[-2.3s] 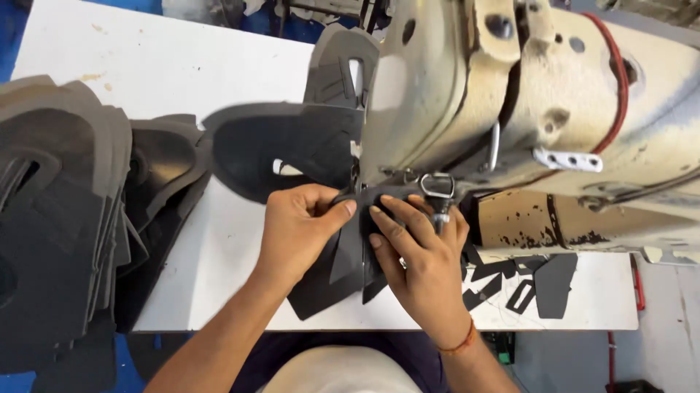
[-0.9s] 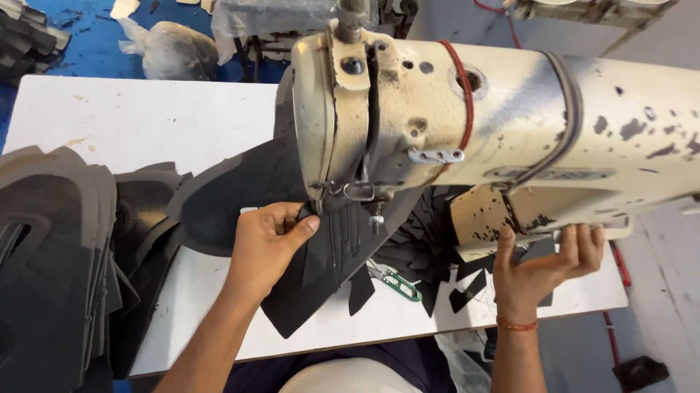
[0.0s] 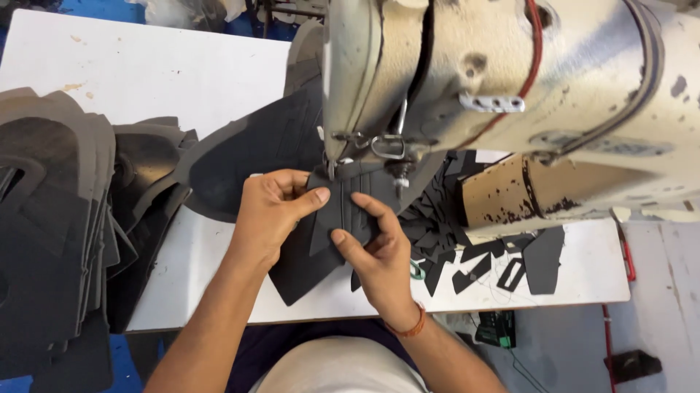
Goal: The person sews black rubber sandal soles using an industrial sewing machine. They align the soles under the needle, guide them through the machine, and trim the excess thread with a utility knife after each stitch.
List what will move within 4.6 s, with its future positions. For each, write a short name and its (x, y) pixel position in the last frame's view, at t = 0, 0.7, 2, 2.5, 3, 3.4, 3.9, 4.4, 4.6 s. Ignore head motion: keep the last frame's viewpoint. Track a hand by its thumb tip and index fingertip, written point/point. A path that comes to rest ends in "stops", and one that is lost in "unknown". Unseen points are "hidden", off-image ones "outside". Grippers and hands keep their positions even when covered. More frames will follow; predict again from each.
black rubber shoe panel: (257, 143) (257, 143) (257, 143) (257, 143) (257, 143) (257, 143) (257, 143) (257, 143) (260, 105)
black rubber shoe panel: (295, 186) (289, 177) (278, 139) (287, 139) (286, 139) (281, 132) (279, 127) (287, 176) (287, 176)
green thread snips: (416, 270) (416, 270) (416, 270) (416, 270) (416, 270) (411, 268) (407, 266) (404, 265) (393, 260)
left hand: (325, 192)/(325, 183) (325, 193)/(325, 184) (316, 160)/(316, 141) (326, 175)/(311, 166) (320, 167)/(303, 165) (317, 148)/(300, 147) (312, 145)/(298, 147) (303, 223)/(303, 214) (247, 155)/(238, 137)
right hand: (337, 234)/(353, 199) (346, 224)/(352, 190) (341, 168)/(355, 177) (356, 184)/(370, 178) (346, 221)/(360, 181) (340, 198)/(356, 157) (344, 195)/(355, 158) (408, 270)/(411, 256) (400, 263)/(401, 251)

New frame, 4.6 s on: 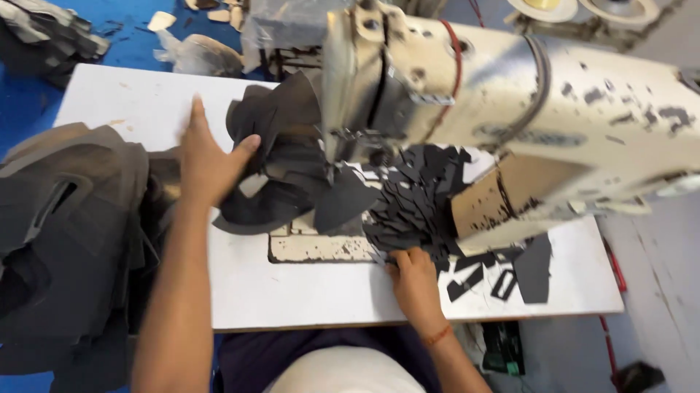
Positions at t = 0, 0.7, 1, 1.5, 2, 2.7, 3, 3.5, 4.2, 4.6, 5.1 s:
black rubber shoe panel: (268, 122) (218, 225) (217, 231) (214, 259) (60, 36) hidden hidden hidden hidden hidden hidden
black rubber shoe panel: (295, 186) (295, 186) (295, 186) (295, 186) (295, 186) (300, 223) (305, 226) (306, 225) (304, 216) (290, 197) (261, 196)
green thread snips: (383, 259) (313, 255) (288, 238) (289, 246) (341, 257) (349, 253) stops
left hand: (256, 163)/(249, 149) (234, 232)/(218, 216) (237, 246)/(224, 231) (228, 275)/(213, 258) (177, 94)/(196, 103) (311, 191)/(299, 183) (311, 184)/(304, 183) (315, 190)/(304, 183) (311, 168)/(307, 160) (304, 169)/(295, 160) (318, 192)/(323, 203)
right hand: (390, 266)/(392, 254) (311, 242)/(300, 259) (292, 229)/(279, 253) (289, 234)/(286, 261) (345, 264)/(346, 252) (334, 220)/(334, 189) (336, 206)/(333, 180) (339, 220)/(334, 210) (339, 210)/(336, 204) (335, 197)/(334, 191) (333, 200)/(334, 189)

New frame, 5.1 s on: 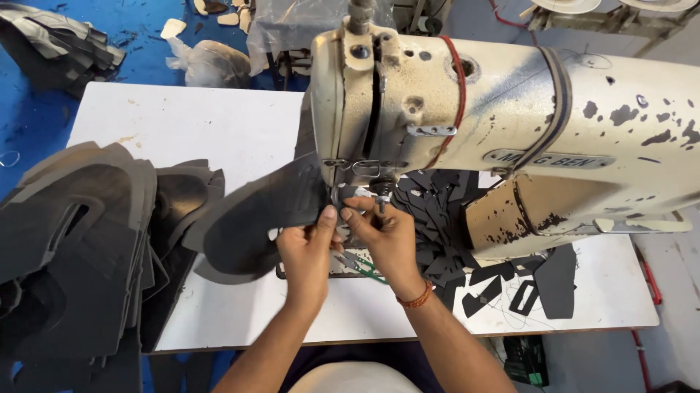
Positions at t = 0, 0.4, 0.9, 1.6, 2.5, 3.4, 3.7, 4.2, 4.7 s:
black rubber shoe panel: (273, 213) (289, 156) (273, 153) (274, 160) (280, 180) (284, 175) stops
black rubber shoe panel: hidden hidden (77, 239) (77, 239) (77, 239) outside (337, 278) (309, 311) (353, 315)
cream sewing machine reverse lever: (645, 225) (645, 225) (645, 225) (629, 228) (635, 221) stops
left hand: (331, 208)/(337, 218) (330, 185)/(334, 187) (324, 180)/(329, 186) (328, 181)/(323, 198) (287, 208)/(280, 188) (62, 254)/outside (333, 352)/(324, 312) (289, 348)/(282, 336) (334, 331)/(331, 315)
right hand: (347, 214)/(348, 203) (349, 252)/(352, 223) (375, 229)/(349, 199) (563, 223)/(605, 219) (366, 165)/(369, 153) (362, 302)/(364, 299) (338, 321)/(331, 305) (433, 218)/(441, 211) (465, 235)/(472, 229)

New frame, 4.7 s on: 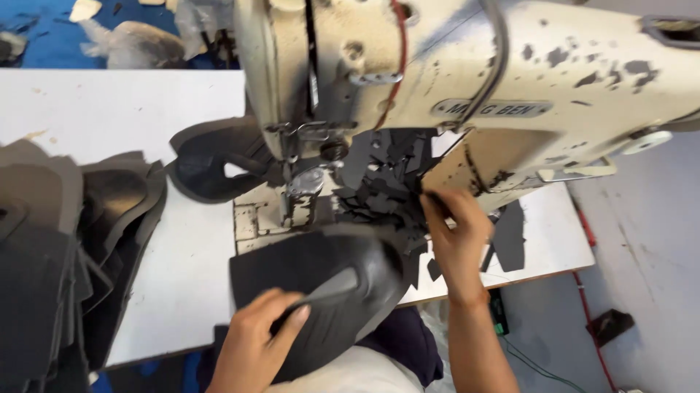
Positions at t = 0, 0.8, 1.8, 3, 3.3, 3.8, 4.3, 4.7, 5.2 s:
black rubber shoe panel: (323, 293) (366, 270) (351, 293) (370, 294) (365, 296) (301, 229) (305, 225) (310, 214) (298, 204)
small black strip: (435, 207) (347, 275) (348, 287) (356, 289) (360, 288) (315, 260) (320, 254) (325, 258) (321, 266)
left hand: (304, 311)/(300, 296) (338, 289)/(335, 265) (336, 308)/(342, 286) (348, 302)/(347, 292) (360, 301)/(360, 301) (296, 192)/(298, 194) (295, 187)/(296, 187) (298, 189)/(297, 182) (294, 195)/(291, 187)
right hand: (426, 197)/(432, 191) (363, 294)/(360, 270) (360, 305)/(364, 287) (372, 302)/(373, 290) (376, 298)/(376, 287) (315, 204)/(309, 187) (317, 196)/(312, 183) (403, 189)/(397, 174) (500, 183)/(511, 183)

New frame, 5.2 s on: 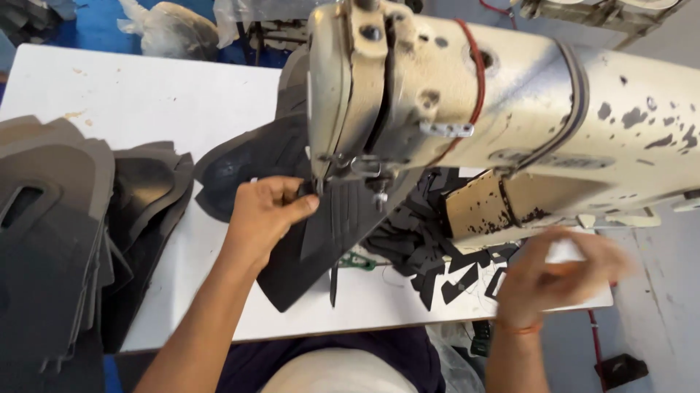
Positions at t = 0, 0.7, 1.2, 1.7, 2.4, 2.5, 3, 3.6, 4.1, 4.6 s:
black rubber shoe panel: (317, 213) (299, 210) (301, 200) (303, 190) (292, 166) (293, 168) (308, 168) (300, 162) (306, 152) (263, 214)
green thread snips: (355, 261) (355, 261) (355, 261) (355, 261) (355, 261) (355, 261) (355, 261) (355, 261) (355, 261) (343, 268)
small black strip: (334, 282) (337, 279) (343, 269) (347, 251) (340, 230) (342, 231) hidden hidden hidden hidden
left hand: (315, 203)/(313, 193) (318, 200)/(315, 188) (316, 207)/(312, 201) (313, 188)/(316, 171) (317, 161)/(314, 154) (317, 162)/(316, 153) (316, 178)/(305, 176) (309, 159)/(300, 153) (311, 158)/(303, 152) (191, 212)/(116, 200)
right hand: (540, 228)/(550, 229) (328, 235)/(344, 207) (338, 224)/(340, 199) (339, 204)/(347, 200) (333, 173)/(332, 171) (335, 175)/(333, 172) (331, 230)/(343, 196) (329, 213)/(339, 178) (331, 209)/(340, 178) (355, 278)/(355, 261)

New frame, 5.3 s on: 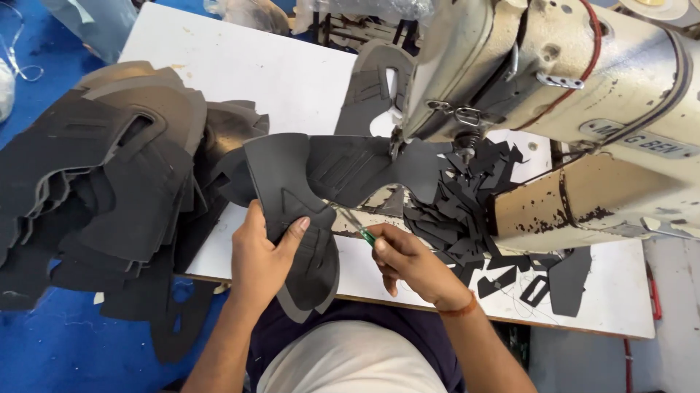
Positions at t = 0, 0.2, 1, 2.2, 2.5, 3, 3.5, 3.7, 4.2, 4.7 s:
black rubber shoe panel: (297, 218) (295, 219) (139, 240) hidden hidden hidden hidden hidden hidden hidden
black rubber shoe panel: (350, 169) (350, 169) (350, 169) (372, 182) (374, 188) (372, 180) (371, 170) (365, 152) (344, 152) (343, 102)
green thread snips: (359, 227) (345, 224) (376, 253) (398, 233) stops
left hand: (307, 220)/(288, 208) (305, 220)/(288, 207) (153, 174)/(149, 140) (379, 158)/(369, 163) (378, 162)/(367, 157) (377, 160)/(369, 152) (376, 148)/(370, 140) (388, 139)/(391, 127) (371, 184)/(367, 196) (375, 146)/(382, 151)
right hand: (376, 240)/(361, 241) (357, 225)/(344, 245) (386, 257)/(377, 269) (398, 185)/(404, 162) (403, 185)/(405, 165) (393, 200)/(397, 174) (401, 180)/(406, 177) (396, 177)/(409, 177) (394, 180)/(404, 163) (419, 192)/(402, 164)

